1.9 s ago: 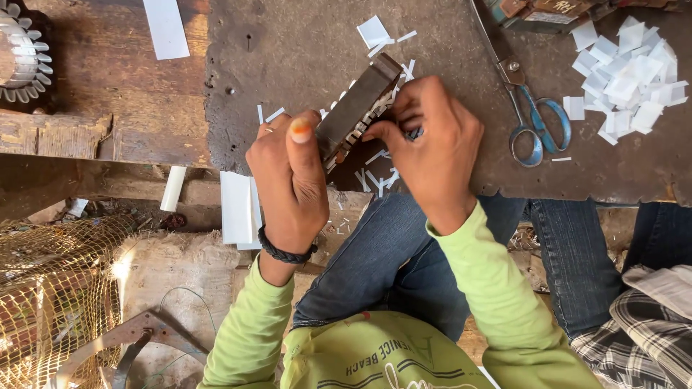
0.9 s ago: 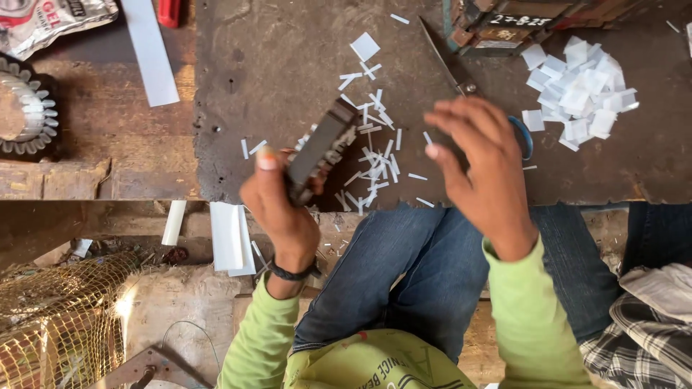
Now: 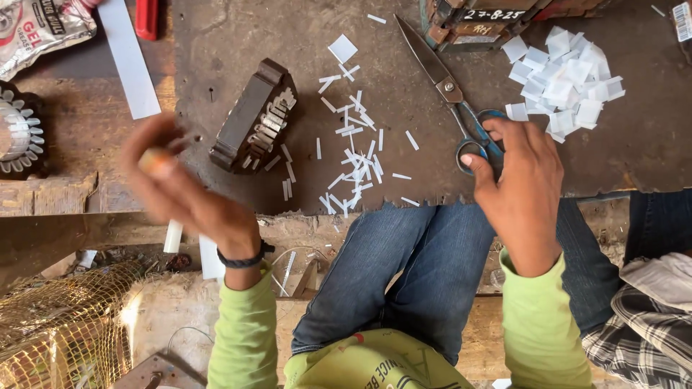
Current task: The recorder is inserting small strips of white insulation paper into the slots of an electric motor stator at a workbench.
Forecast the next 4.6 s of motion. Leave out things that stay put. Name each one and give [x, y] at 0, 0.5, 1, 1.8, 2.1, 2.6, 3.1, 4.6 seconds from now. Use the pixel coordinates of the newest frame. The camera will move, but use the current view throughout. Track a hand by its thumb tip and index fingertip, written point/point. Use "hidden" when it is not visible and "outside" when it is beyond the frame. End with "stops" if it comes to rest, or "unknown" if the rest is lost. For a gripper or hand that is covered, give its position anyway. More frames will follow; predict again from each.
large scissors with blue handles: [452, 95] [514, 243] [654, 265] [562, 219] [514, 213] [477, 218] [463, 219] [379, 223]
pile of white insulation paper squares: [564, 82] [578, 74] [566, 65] [398, 101] [374, 101] stops
left hand: [157, 160]/[175, 128] [568, 116]/[581, 55] [604, 138]/[626, 99] [391, 147]/[428, 108] [351, 162]/[357, 135] [352, 165]/[360, 143] [394, 150]/[339, 84] [342, 212]/[342, 199]
right hand: [469, 158]/[489, 126] [504, 299]/[509, 277] [573, 305]/[577, 296] [495, 269]/[500, 259] [454, 268]/[461, 258] [429, 269]/[437, 255] [422, 275]/[430, 258] [387, 288]/[386, 282]

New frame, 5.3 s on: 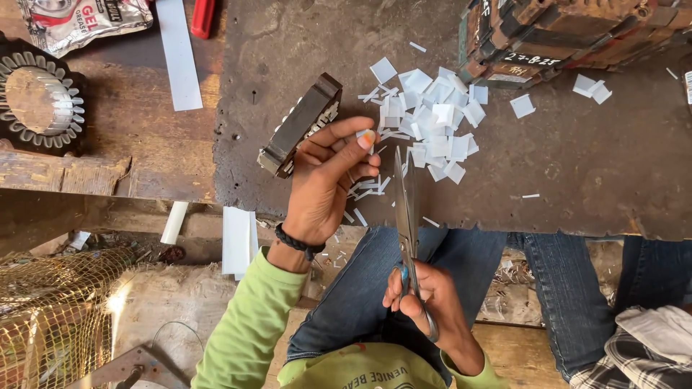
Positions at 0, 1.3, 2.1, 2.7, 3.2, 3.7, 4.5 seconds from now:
large scissors with blue handles: [409, 242] [397, 236] [389, 248] [391, 244] [440, 244] [451, 243] [404, 246]
small white insulation paper piece: [365, 138] [369, 153] [355, 149] [366, 170] [361, 149] [355, 129] [355, 129]
small white insulation paper piece: hidden hidden hidden hidden hidden [398, 201] [365, 164]
left hand: [363, 142]/[369, 124] [362, 145]/[371, 129] [350, 151]/[358, 130] [369, 171]/[373, 150] [370, 154]/[396, 122] [404, 236]/[386, 211] [358, 165]/[367, 148]
right hand: [411, 309]/[399, 294] [381, 283]/[392, 288] [393, 313]/[388, 302] [374, 299]/[388, 293] [414, 281]/[418, 289] [425, 284]/[429, 293] [391, 303]/[394, 294]

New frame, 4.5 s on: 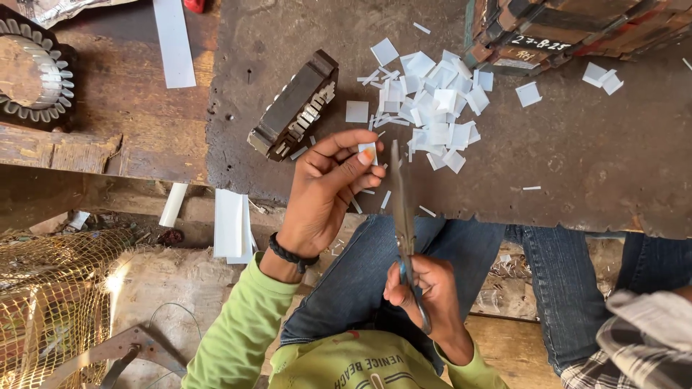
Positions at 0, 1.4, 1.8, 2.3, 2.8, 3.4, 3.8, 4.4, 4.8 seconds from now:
large scissors with blue handles: [404, 238] [408, 242] [404, 251] [393, 255] [394, 249] [458, 239] [458, 239] [405, 247] [396, 251]
small white insulation paper piece: [368, 152] [368, 159] [367, 164] [361, 162] [368, 174] [374, 159] [377, 150] hidden hidden
small white insulation paper piece: hidden hidden hidden hidden hidden hidden [404, 217] [369, 158] [368, 153]
left hand: [360, 153]/[370, 135] [375, 159]/[367, 151] [359, 166]/[370, 147] [355, 164]/[361, 140] [372, 178]/[378, 157] [423, 178]/[418, 154] [393, 234]/[391, 219] [366, 160]/[375, 142] [367, 156]/[373, 130]
right hand: [389, 296]/[393, 287] [390, 286]/[397, 295] [392, 310]/[395, 299] [386, 318]/[389, 307] [375, 298]/[388, 302] [430, 280]/[428, 285] [434, 282]/[431, 284] [399, 309]/[395, 295] [393, 315]/[392, 303]

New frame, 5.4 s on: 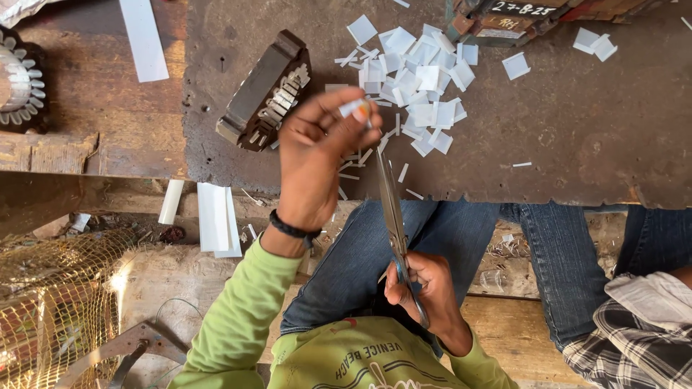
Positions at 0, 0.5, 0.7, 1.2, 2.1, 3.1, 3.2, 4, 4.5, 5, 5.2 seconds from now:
large scissors with blue handles: [397, 238] [399, 231] [394, 230] [388, 221] [376, 236] [419, 231] [441, 230] [417, 227] [372, 237] [379, 231] [379, 230]
small white insulation paper piece: [355, 110] [377, 133] [376, 138] [360, 138] [337, 129] [323, 96] stops
small white insulation paper piece: hidden hidden hidden hidden hidden hidden hidden [354, 139] [332, 135] [348, 153] [348, 147]
left hand: [362, 117]/[365, 94] [377, 133]/[387, 108] [374, 138]/[382, 112] [367, 142]/[371, 113] [330, 133]/[336, 106] [359, 119]/[376, 83] [409, 144]/[428, 116] [346, 137]/[355, 118] [325, 138]/[331, 110] [350, 158]/[357, 133] [351, 156]/[358, 132]
right hand: [388, 296]/[392, 286] [391, 289]/[391, 279] [386, 291]/[383, 276] [372, 264]/[380, 275] [375, 303]/[375, 286] [392, 273]/[397, 280] [409, 271]/[409, 279] [397, 271]/[401, 270] [366, 299]/[372, 288] [360, 274]/[374, 281] [359, 275]/[372, 282]

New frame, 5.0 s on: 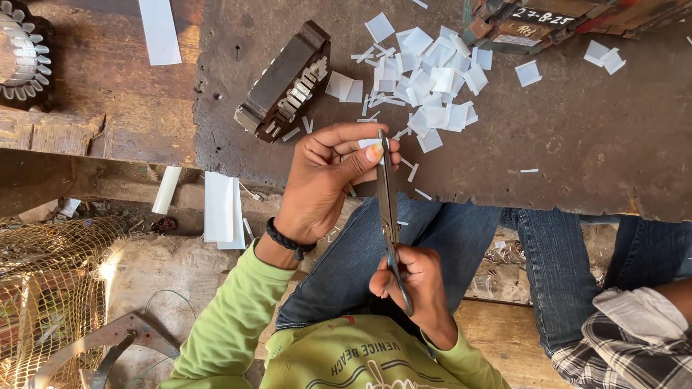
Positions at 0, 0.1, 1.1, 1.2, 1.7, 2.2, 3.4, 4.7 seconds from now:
large scissors with blue handles: [390, 227] [389, 227] [385, 238] [386, 239] [388, 228] [454, 226] [388, 238] [389, 233]
small white insulation paper piece: [370, 146] [370, 140] [355, 131] [361, 137] [368, 148] [360, 117] hidden hidden
left hand: [373, 151]/[382, 126] [374, 149]/[382, 125] [349, 134]/[356, 105] [354, 138]/[360, 110] [371, 153]/[377, 133] [438, 183]/[437, 145] [360, 142]/[366, 112] [350, 137]/[361, 118]
right hand: [369, 269]/[383, 277] [367, 270]/[380, 278] [382, 302]/[382, 286] [375, 299]/[383, 287] [366, 271]/[381, 278] [423, 262]/[420, 269] [377, 302]/[384, 288] [377, 296]/[385, 285]

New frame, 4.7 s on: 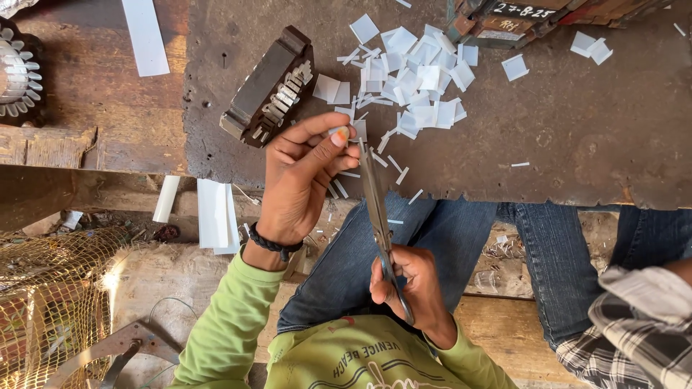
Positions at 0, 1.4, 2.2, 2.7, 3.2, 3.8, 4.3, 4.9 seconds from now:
large scissors with blue handles: [381, 231] [419, 223] [436, 218] [385, 229] [387, 227] [391, 227] [378, 229] [381, 227]
small white insulation paper piece: hidden hidden [396, 101] [345, 127] [366, 146] [349, 134] [343, 127] [359, 147]
left hand: [335, 137]/[345, 118] [382, 121]/[384, 103] [400, 105]/[409, 88] [340, 128]/[350, 110] [366, 148]/[373, 127] [345, 131]/[345, 113] [337, 130]/[345, 109] [360, 151]/[367, 126]
right hand: [370, 294]/[379, 283] [393, 265]/[398, 270] [412, 257]/[412, 263] [381, 296]/[378, 277] [371, 289]/[379, 274] [372, 283]/[384, 276] [367, 291]/[379, 280] [357, 283]/[377, 276]

